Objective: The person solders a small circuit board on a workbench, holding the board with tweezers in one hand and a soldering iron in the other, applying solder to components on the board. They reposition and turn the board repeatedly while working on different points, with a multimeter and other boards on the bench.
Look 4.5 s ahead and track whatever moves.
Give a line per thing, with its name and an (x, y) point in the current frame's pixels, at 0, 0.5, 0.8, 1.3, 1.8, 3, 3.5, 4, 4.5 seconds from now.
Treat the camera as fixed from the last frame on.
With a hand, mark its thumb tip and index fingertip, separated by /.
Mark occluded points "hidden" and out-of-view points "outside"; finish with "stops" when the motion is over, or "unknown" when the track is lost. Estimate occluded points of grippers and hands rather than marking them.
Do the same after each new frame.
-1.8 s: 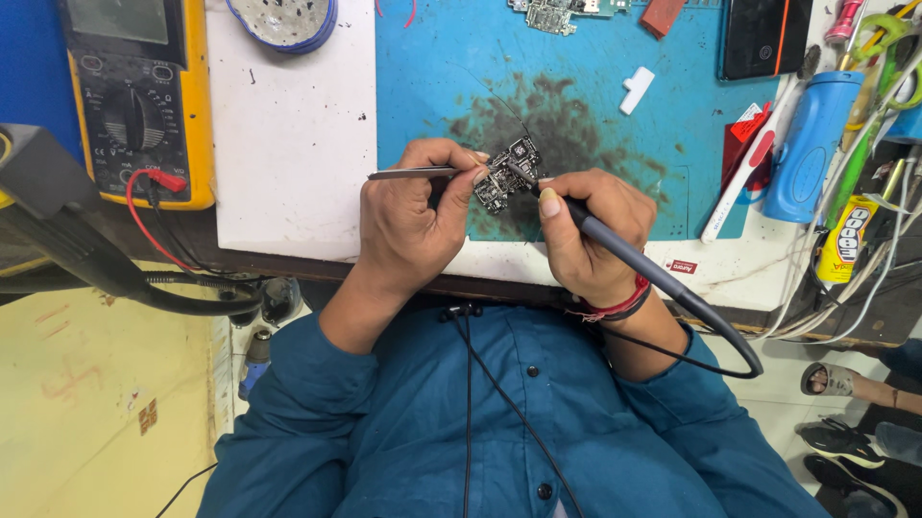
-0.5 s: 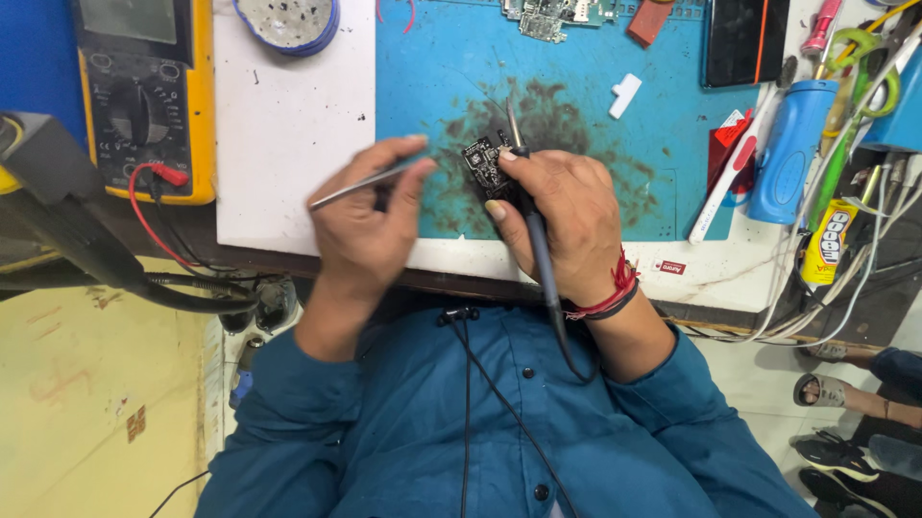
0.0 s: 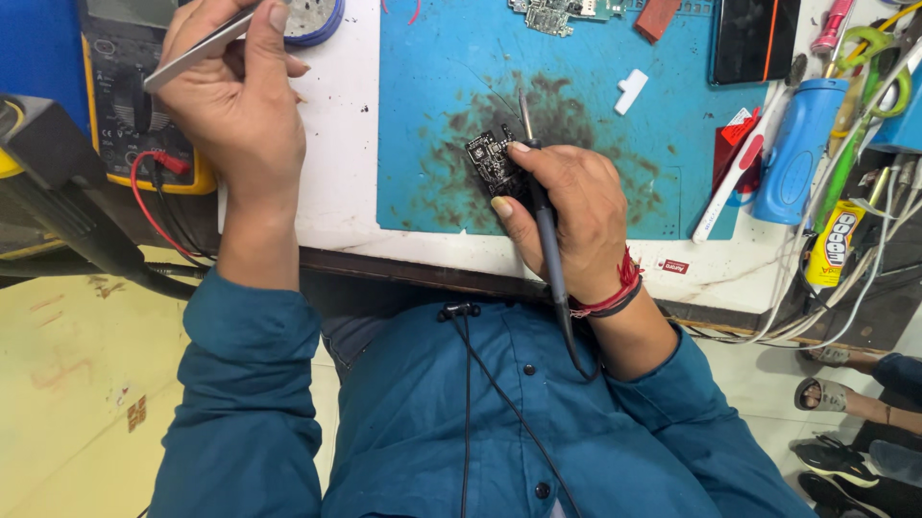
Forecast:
metal tweezers: (223, 35) (226, 25) (202, 34) (298, 94) (424, 155) (398, 138) (373, 123) (398, 133) (408, 136)
grey soldering iron: (545, 216) (543, 217) (554, 220) (592, 211) (611, 221) (599, 234) stops
left hand: (272, 5)/outside outside (260, 4)/outside (346, 80)/(346, 74) (475, 154)/(471, 150) (457, 136)/(451, 133) (429, 125)/(423, 122) (456, 136)/(451, 135) (462, 141)/(458, 141)
right hand: (496, 200)/(518, 149) (494, 200)/(517, 151) (509, 200)/(535, 148) (560, 179)/(584, 148) (584, 194)/(579, 182) (561, 198)/(565, 203) stops

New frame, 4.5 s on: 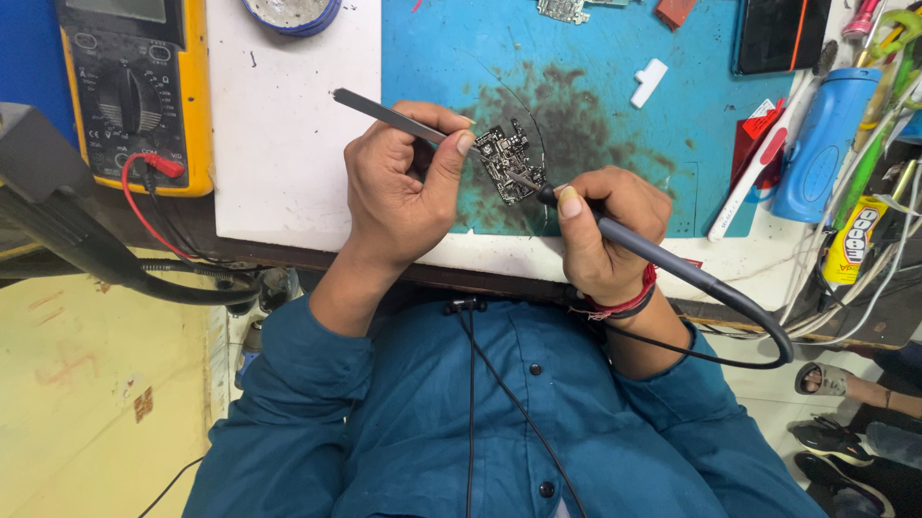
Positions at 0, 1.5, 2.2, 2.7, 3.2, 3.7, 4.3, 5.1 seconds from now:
right hand: (566, 190)/(570, 198) (560, 190)/(569, 198) (551, 188)/(559, 197) stops

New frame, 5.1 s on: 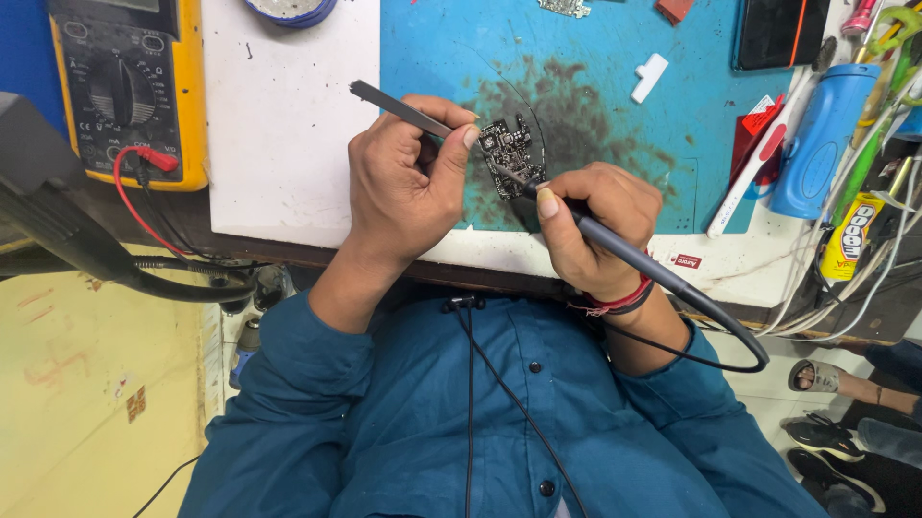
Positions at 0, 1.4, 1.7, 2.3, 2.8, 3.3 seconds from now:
small black circuit board: (510, 158) (509, 137) (506, 136) (496, 143) stops
grey soldering iron: (588, 226) (571, 175) (559, 175) (589, 203) (581, 252) (576, 251)
right hand: (544, 187)/(554, 193) (534, 161)/(562, 116) (532, 161)/(543, 123) (545, 178)/(566, 150) (538, 210)/(549, 209) (533, 212)/(543, 208)

